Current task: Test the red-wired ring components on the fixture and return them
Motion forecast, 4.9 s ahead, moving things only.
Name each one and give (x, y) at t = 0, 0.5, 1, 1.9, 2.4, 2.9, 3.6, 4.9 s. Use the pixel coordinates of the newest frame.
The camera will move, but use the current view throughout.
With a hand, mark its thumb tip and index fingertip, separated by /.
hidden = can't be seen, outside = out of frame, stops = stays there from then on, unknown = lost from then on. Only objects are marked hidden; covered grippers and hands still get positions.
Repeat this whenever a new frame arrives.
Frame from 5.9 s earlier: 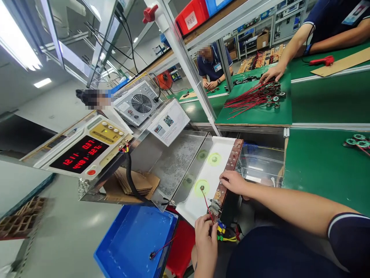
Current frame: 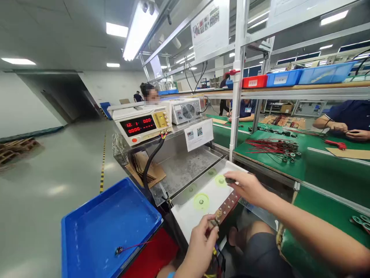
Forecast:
ring component with red wire: (229, 181) (200, 205) (198, 206) (208, 197) stops
right hand: (230, 182)/(223, 177) (203, 201)/(200, 202) (203, 202)/(198, 200) (209, 230)/(209, 232) (212, 232)/(213, 235) (231, 193)/(229, 194) stops

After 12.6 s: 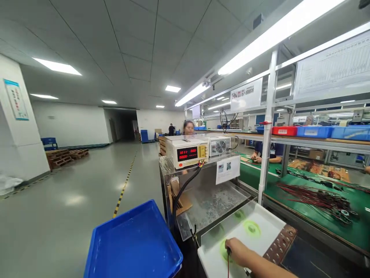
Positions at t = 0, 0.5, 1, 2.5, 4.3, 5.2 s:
ring component with red wire: (228, 254) (231, 256) (228, 250) (228, 245) (244, 247) (245, 249)
right hand: (233, 255)/(229, 254) (236, 253)/(227, 247) outside outside (272, 250)/(270, 256) (270, 250)/(268, 252)

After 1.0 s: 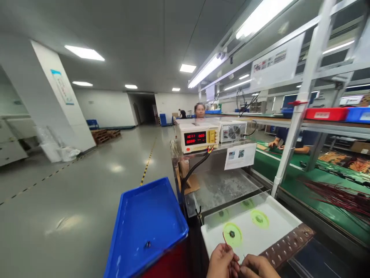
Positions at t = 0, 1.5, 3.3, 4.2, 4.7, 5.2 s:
ring component with red wire: (229, 234) (230, 230) (246, 235) (247, 236) (249, 236) (251, 235)
left hand: (234, 246)/(230, 249) (233, 251)/(227, 257) (250, 271)/(239, 272) outside unknown
right hand: (240, 265)/(244, 274) (227, 264)/(222, 259) (278, 244)/(275, 249) (276, 243)/(273, 244) (275, 242)/(272, 243) (278, 244)/(274, 244)

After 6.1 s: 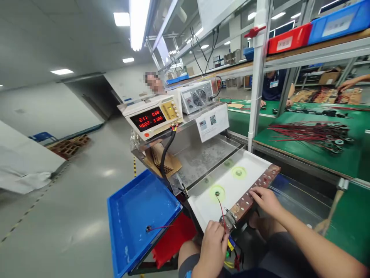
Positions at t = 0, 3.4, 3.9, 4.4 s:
ring component with red wire: hidden hidden outside (319, 208)
right hand: (250, 190)/(247, 193) outside outside (299, 202)/(281, 188)

